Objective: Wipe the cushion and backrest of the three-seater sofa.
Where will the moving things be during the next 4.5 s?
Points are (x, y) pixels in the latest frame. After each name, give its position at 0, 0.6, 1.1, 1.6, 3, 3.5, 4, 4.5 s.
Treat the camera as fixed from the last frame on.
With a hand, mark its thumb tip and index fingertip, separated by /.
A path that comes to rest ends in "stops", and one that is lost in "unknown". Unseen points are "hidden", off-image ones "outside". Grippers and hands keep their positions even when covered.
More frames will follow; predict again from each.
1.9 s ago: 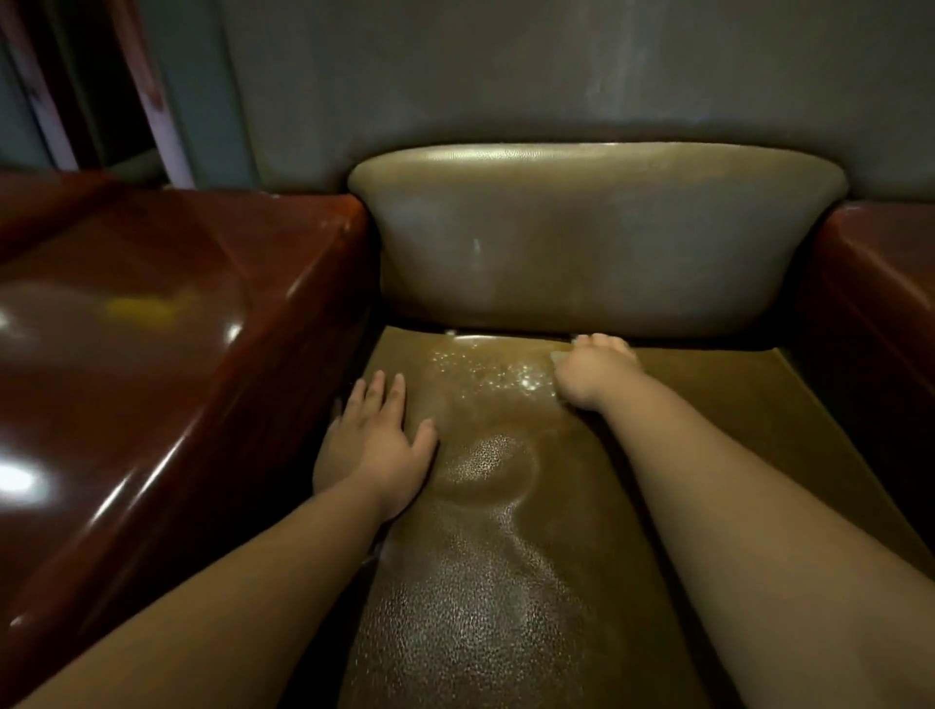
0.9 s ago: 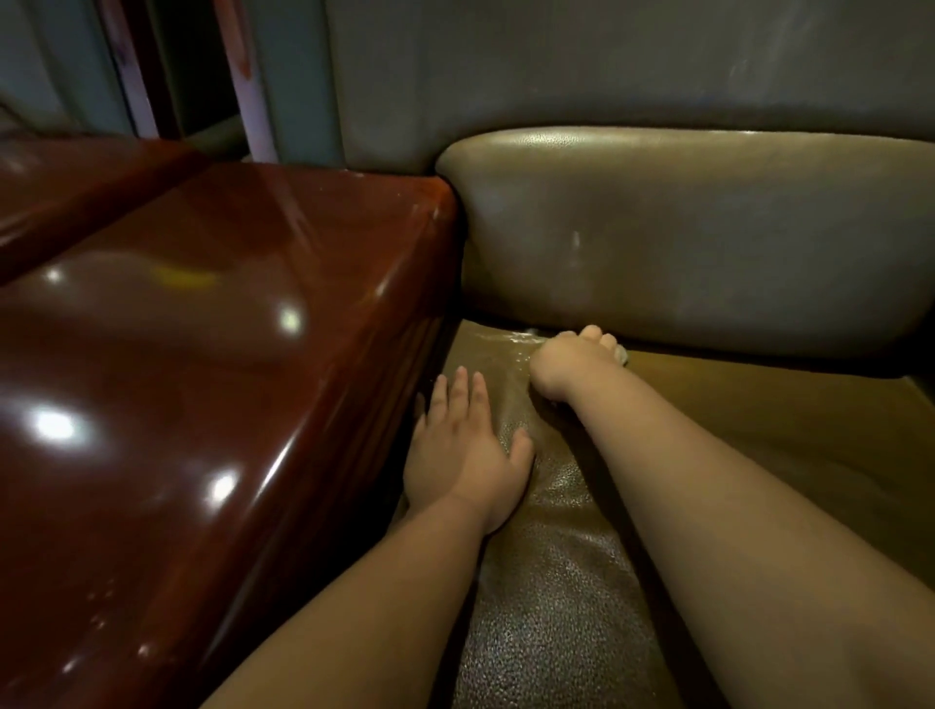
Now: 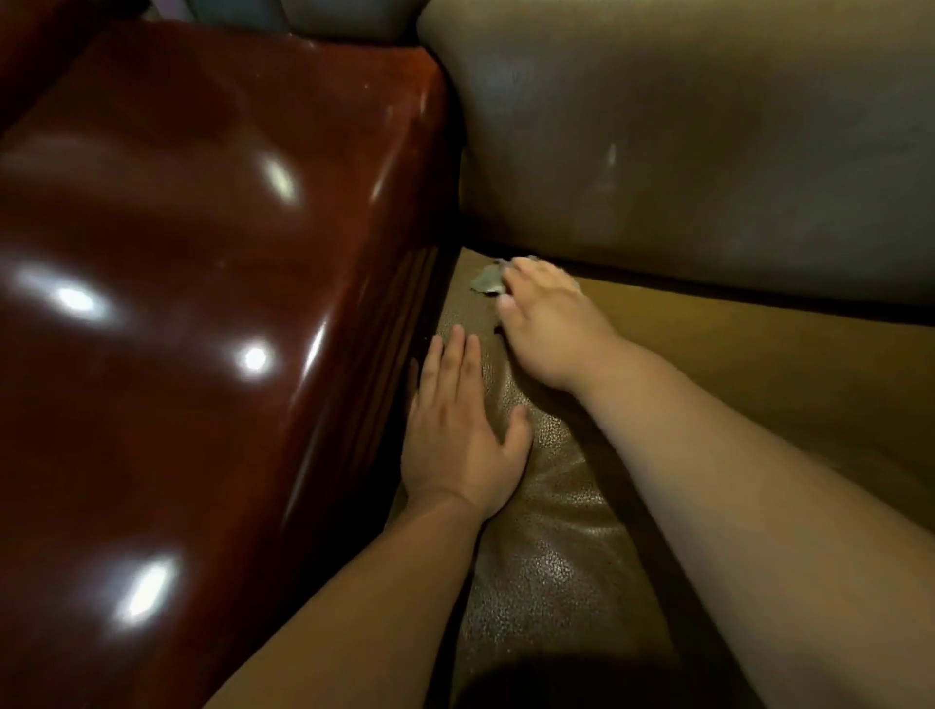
small grey cleaning cloth: (495, 281) (489, 280) (450, 304) (453, 342) (425, 476) (398, 537) (366, 649) outside
left hand: (519, 401)/(466, 332) (516, 412)/(465, 336) (514, 409)/(459, 350) (481, 497)/(429, 417) (452, 641)/(377, 537) (444, 691)/(367, 587) outside/(362, 695) outside
right hand: (506, 296)/(513, 269) (500, 311)/(511, 268) (442, 304)/(442, 272) (469, 387)/(461, 336) (471, 529)/(423, 456) (457, 575)/(399, 526) (439, 688)/(368, 618) outside

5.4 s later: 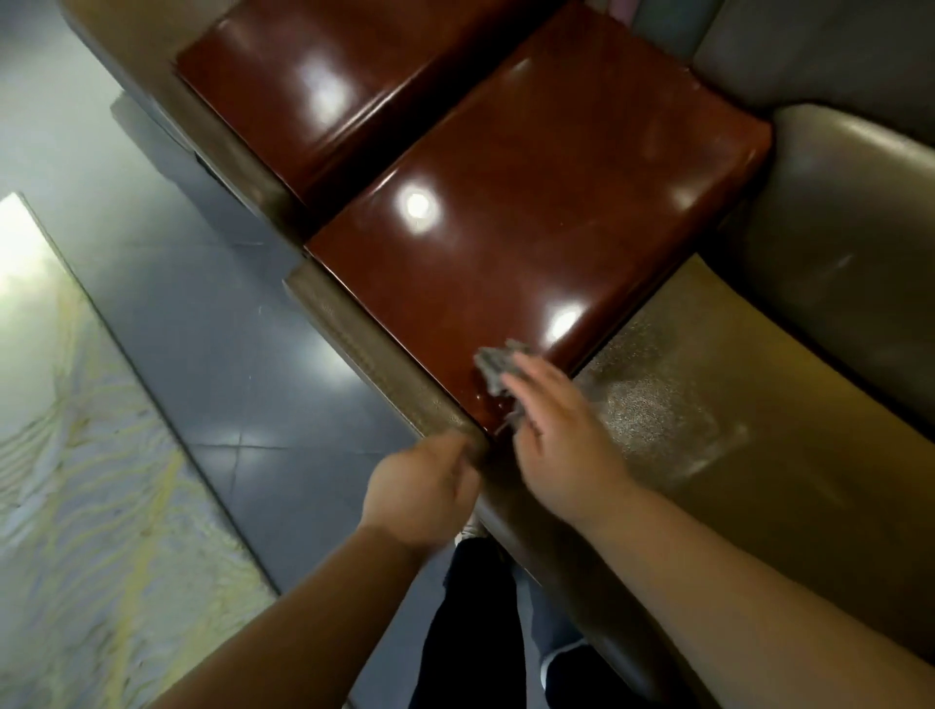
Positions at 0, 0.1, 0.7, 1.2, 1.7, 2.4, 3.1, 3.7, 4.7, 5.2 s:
small grey cleaning cloth: (498, 371) (471, 381) (553, 277) (704, 354) (786, 381) (866, 493) (852, 454) outside outside outside
left hand: (465, 464)/(468, 465) (443, 415)/(448, 405) (525, 256)/(526, 235) (709, 259)/(718, 213) (753, 363)/(770, 321) (796, 409)/(827, 378) (835, 437)/(846, 421) outside outside outside
right hand: (521, 413)/(505, 366) (469, 436)/(455, 388) (564, 319)/(551, 272) (707, 388)/(724, 334) (762, 407)/(775, 384) (871, 511)/(858, 503) (836, 474)/(865, 453) outside outside outside

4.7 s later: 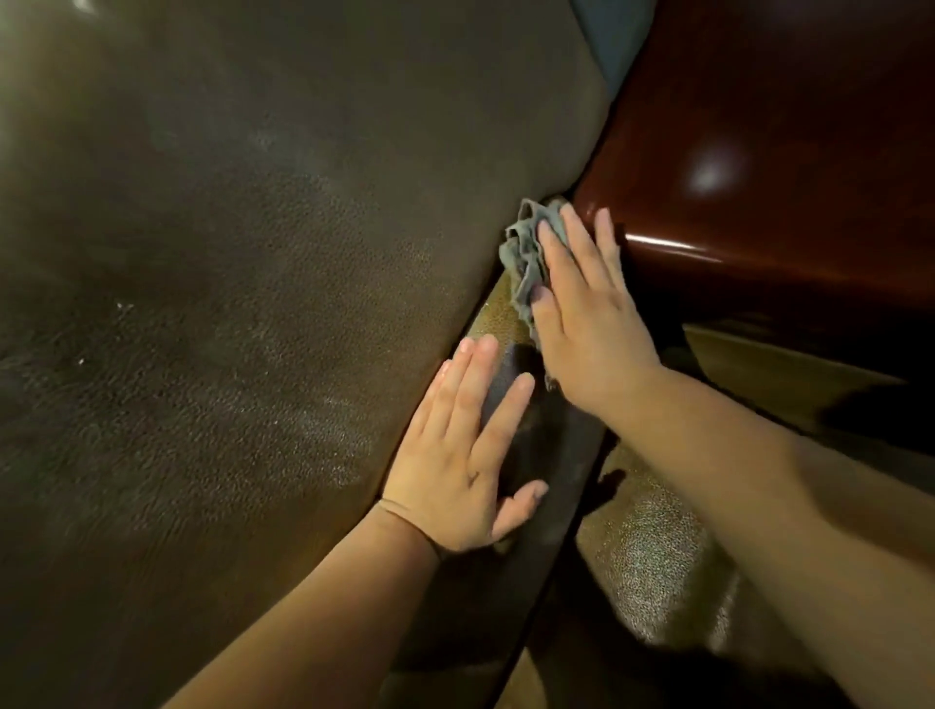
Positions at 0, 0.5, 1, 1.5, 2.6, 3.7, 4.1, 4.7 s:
small grey cleaning cloth: (529, 260) (518, 271) (567, 397) (599, 387) (500, 424) (467, 542) (475, 584) (484, 636)
left hand: (539, 464)/(515, 363) (551, 465)/(496, 352) (543, 462)/(530, 370) (537, 462)/(529, 371) outside/(344, 617) (382, 706)/(347, 608) outside/(356, 616) outside/(353, 620)
right hand: (545, 284)/(552, 220) (535, 307)/(529, 247) (542, 443)/(556, 404) (595, 381)/(631, 369) (481, 431)/(525, 382) (433, 565)/(494, 516) unknown

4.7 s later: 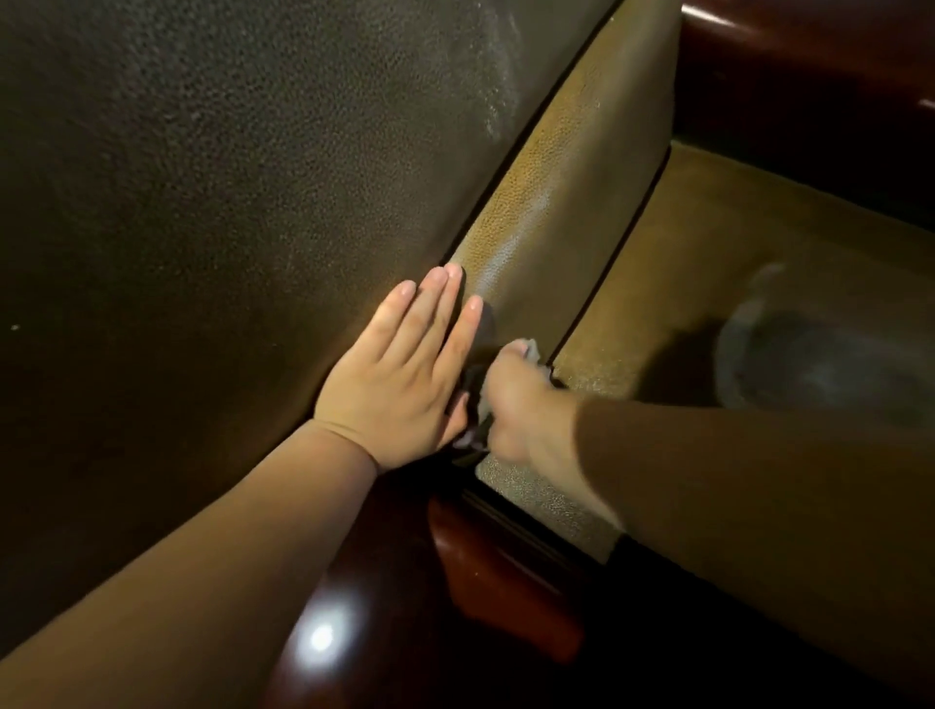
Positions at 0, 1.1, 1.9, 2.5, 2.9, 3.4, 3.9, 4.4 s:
small grey cleaning cloth: (504, 380) (475, 409) (425, 394) (328, 325) outside outside outside outside
left hand: (460, 377)/(460, 284) (401, 571)/(362, 486) (381, 599)/(358, 512) (381, 601)/(361, 517) outside outside outside outside
right hand: (527, 364)/(541, 385) (452, 372)/(501, 378) (361, 421)/(439, 360) (301, 365)/(343, 242) (13, 682)/outside unknown

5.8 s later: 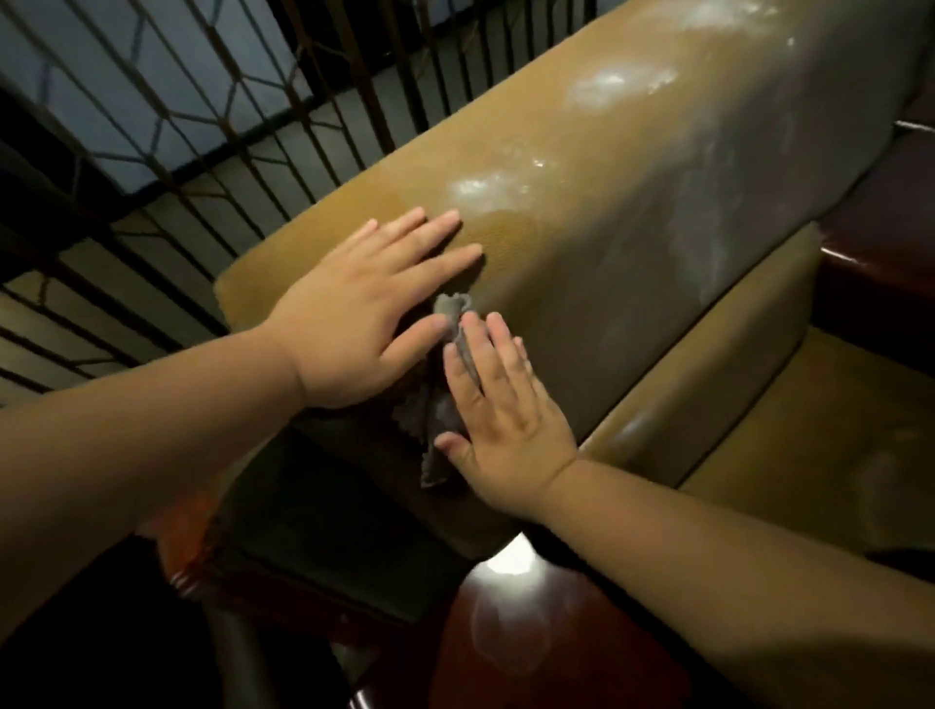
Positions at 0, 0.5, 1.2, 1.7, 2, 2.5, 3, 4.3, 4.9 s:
small grey cleaning cloth: (444, 380) (470, 413) (540, 443) (490, 508) (448, 507) (479, 512) (512, 453) (575, 408) (575, 366)
left hand: (449, 318)/(469, 247) (444, 325)/(459, 238) (446, 321)/(463, 232) (449, 321)/(464, 228) (449, 317)/(465, 226) (448, 319)/(465, 227) (449, 316)/(461, 224) (496, 304)/(485, 207) (493, 311)/(482, 213)
right hand: (434, 428)/(450, 337) (446, 435)/(506, 366) (525, 443)/(594, 431) (499, 528)/(526, 507) (427, 496)/(501, 494) (449, 503)/(536, 482) (539, 424)/(577, 459) (561, 395)/(608, 389) (550, 361)/(607, 325)

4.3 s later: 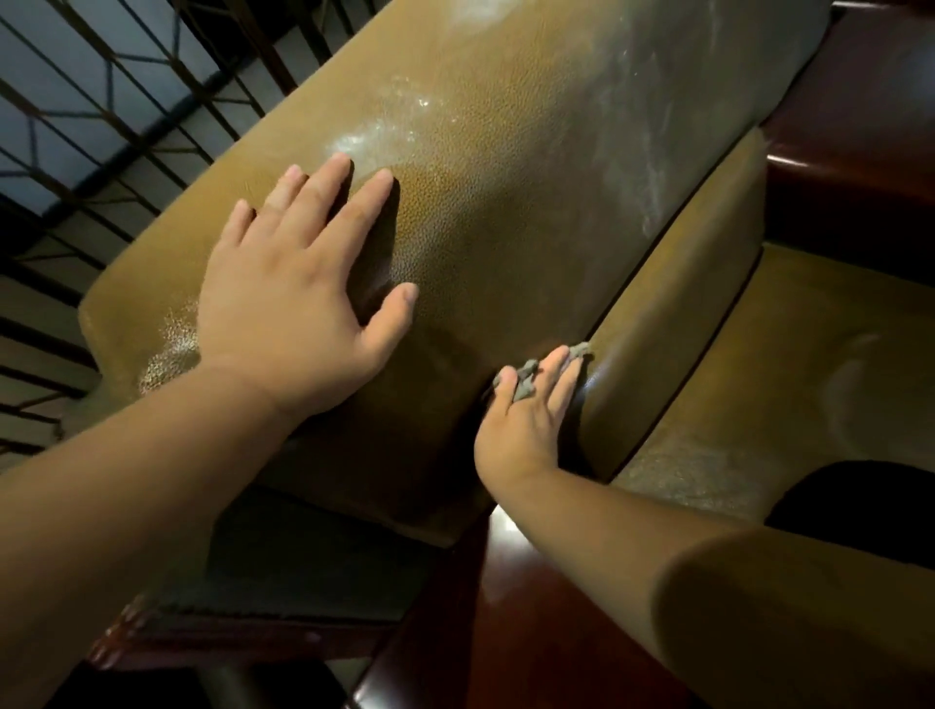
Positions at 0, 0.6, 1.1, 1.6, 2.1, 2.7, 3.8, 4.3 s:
small grey cleaning cloth: (529, 377) (518, 334) (530, 236) (561, 246) (627, 221) (584, 119) outside outside
left hand: (404, 284)/(373, 169) (407, 291)/(374, 177) (404, 281)/(372, 176) (400, 280)/(372, 173) (560, 192)/(593, 76) (574, 168)/(581, 51) (474, 116)/(369, 43) (366, 146)/(283, 140)
right hand: (510, 366)/(563, 350) (489, 333)/(549, 283) (513, 232)/(565, 184) (555, 236)/(602, 207) (612, 216)/(669, 190) (570, 126)/(612, 54) outside outside

